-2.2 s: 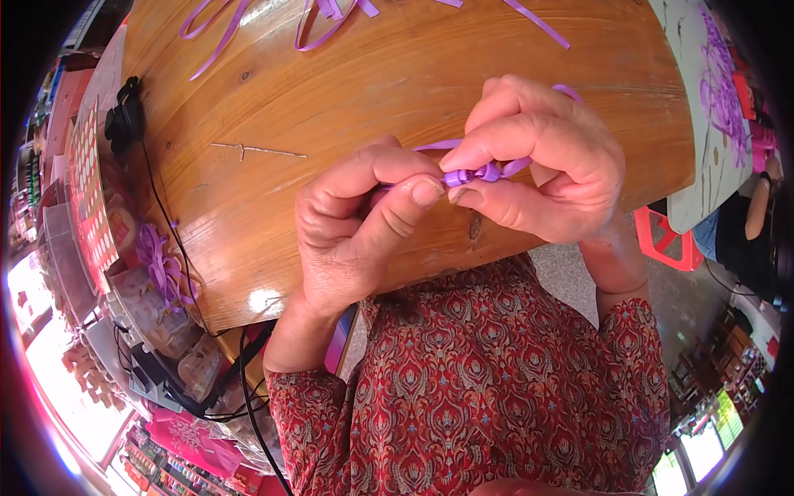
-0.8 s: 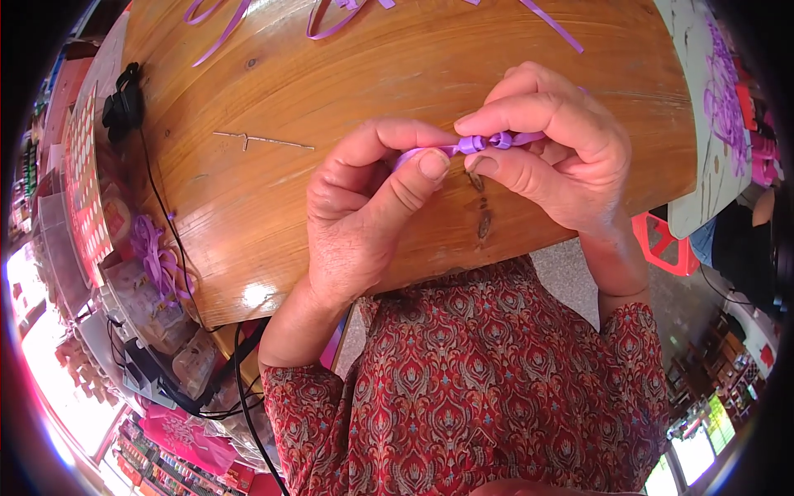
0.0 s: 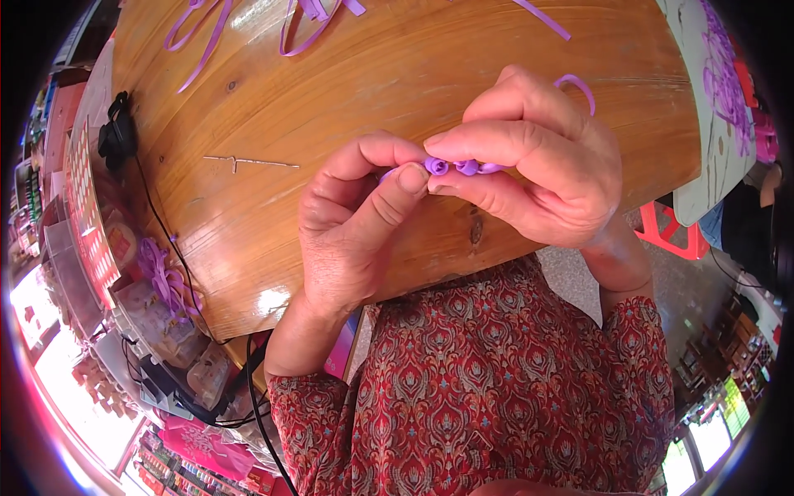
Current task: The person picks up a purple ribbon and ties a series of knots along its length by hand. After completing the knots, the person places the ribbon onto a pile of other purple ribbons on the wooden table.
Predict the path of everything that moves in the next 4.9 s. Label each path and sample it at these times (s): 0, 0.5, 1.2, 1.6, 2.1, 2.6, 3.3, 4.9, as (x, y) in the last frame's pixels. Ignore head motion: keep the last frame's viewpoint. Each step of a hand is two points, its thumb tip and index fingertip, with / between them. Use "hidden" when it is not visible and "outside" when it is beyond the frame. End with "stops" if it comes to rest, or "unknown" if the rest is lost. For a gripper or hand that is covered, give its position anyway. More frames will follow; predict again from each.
purple knotted ribbon: (449, 166) (450, 169) (458, 151) (456, 146) (468, 131) (466, 128) (456, 150) (426, 155)
left hand: (410, 174)/(418, 149) (417, 179)/(419, 156) (422, 188)/(420, 156) (421, 189)/(424, 165) (416, 176)/(423, 159) (418, 183)/(423, 160) (424, 187)/(426, 173) (405, 173)/(404, 141)
right hand: (444, 189)/(439, 140) (449, 180)/(438, 144) (463, 170)/(451, 143) (461, 166)/(452, 145) (478, 139)/(463, 124) (479, 132)/(461, 120) (465, 165)/(452, 141) (441, 200)/(404, 105)

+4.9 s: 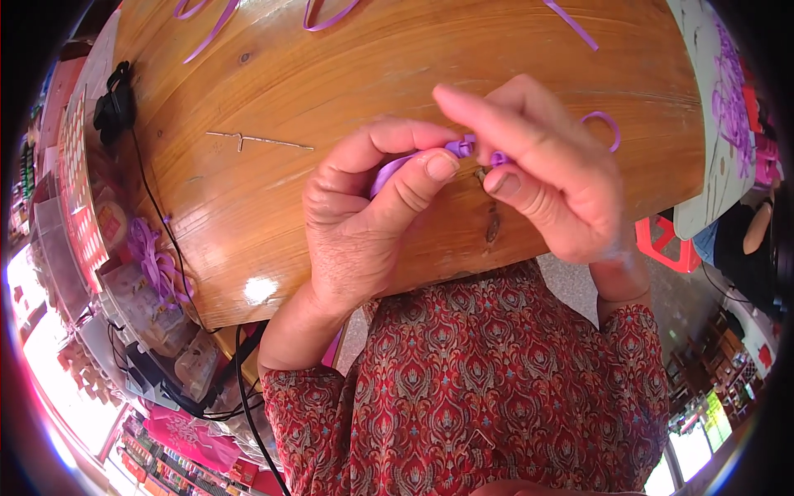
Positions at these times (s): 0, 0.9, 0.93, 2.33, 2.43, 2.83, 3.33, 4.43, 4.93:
purple knotted ribbon: (464, 148) (474, 150) (474, 150) (466, 172) (470, 171) (469, 158) (468, 158) (487, 213) (480, 130)
left hand: (439, 164)/(439, 131) (450, 168)/(450, 144) (451, 167)/(449, 144) (447, 180)/(450, 170) (448, 179)/(451, 167) (447, 175)/(450, 160) (447, 168)/(446, 157) (470, 213)/(466, 198) (417, 148)/(434, 107)
right hand: (474, 196)/(448, 93) (500, 165)/(495, 132) (501, 164)/(495, 133) (485, 182)/(483, 161) (483, 182)/(481, 155) (473, 180)/(455, 115) (479, 178)/(476, 137) (487, 229)/(502, 210) (506, 116)/(481, 144)

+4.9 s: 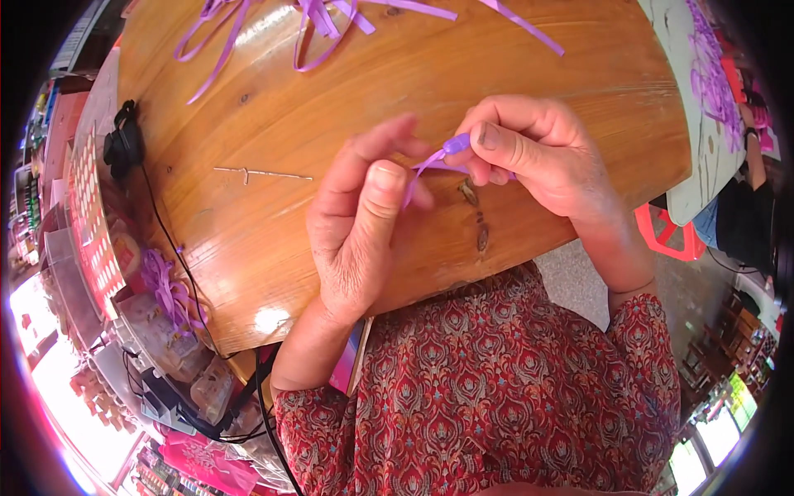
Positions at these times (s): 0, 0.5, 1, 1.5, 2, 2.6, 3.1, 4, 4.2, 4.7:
purple knotted ribbon: (454, 145) (529, 100) (703, 94) hidden hidden hidden hidden hidden hidden hidden
purple knotted ribbon: hidden hidden hidden hidden outside (598, 32) (575, 189) (373, 151) (326, 158) (297, 117)
left hand: (400, 167)/(414, 130) (351, 142)/(341, 106) (378, 156)/(384, 133) (394, 146)/(398, 130) (419, 158)/(420, 144) (441, 171)/(443, 150) (585, 204)/(583, 177) (365, 176)/(363, 162) (311, 176)/(301, 153) (547, 155)/(554, 137)
right hand: (474, 130)/(458, 158) (568, 120)/(549, 109) (743, 118)/(741, 103) unknown

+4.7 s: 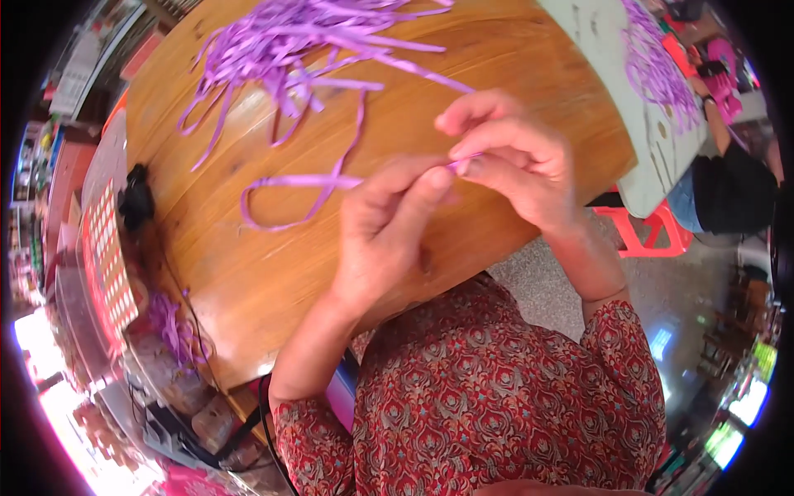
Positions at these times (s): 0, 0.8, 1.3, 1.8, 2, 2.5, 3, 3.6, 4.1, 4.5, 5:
purple knotted ribbon: (267, 182) (300, 175) (299, 178) (300, 182) (294, 186) (293, 186) (299, 189) (297, 190) (309, 193) (305, 194) (311, 195)
left hand: (444, 182)/(451, 167) (425, 201)/(430, 203) (416, 204)/(416, 200) (420, 188)/(416, 172) (422, 190)/(421, 176) (417, 186)/(414, 177) (419, 191)/(425, 182) (413, 180)/(417, 175) (417, 183)/(420, 176) (413, 177)/(410, 175) (408, 181)/(407, 172)
right hand: (464, 170)/(460, 153) (452, 218)/(431, 181) (473, 210)/(460, 186) (460, 212)/(433, 195) (446, 198)/(422, 173) (435, 188)/(424, 166) (445, 190)/(435, 173) (452, 192)/(430, 167) (437, 175)/(424, 153) (433, 182)/(429, 159) (430, 169)/(426, 170)

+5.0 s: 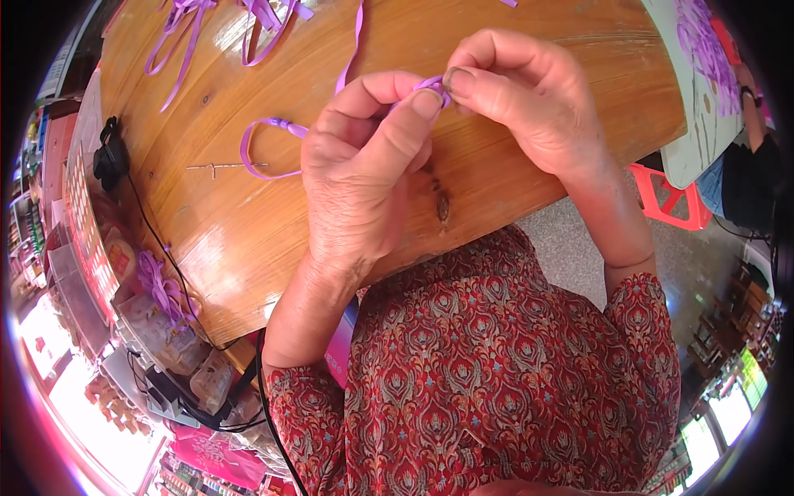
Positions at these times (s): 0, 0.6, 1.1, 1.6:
left hand: (423, 100)/(421, 88) (415, 105)/(418, 85) (426, 118)/(431, 90) (441, 129)/(431, 111)
right hand: (455, 85)/(449, 86) (462, 103)/(454, 81) (463, 104)/(458, 91) (464, 108)/(462, 95)

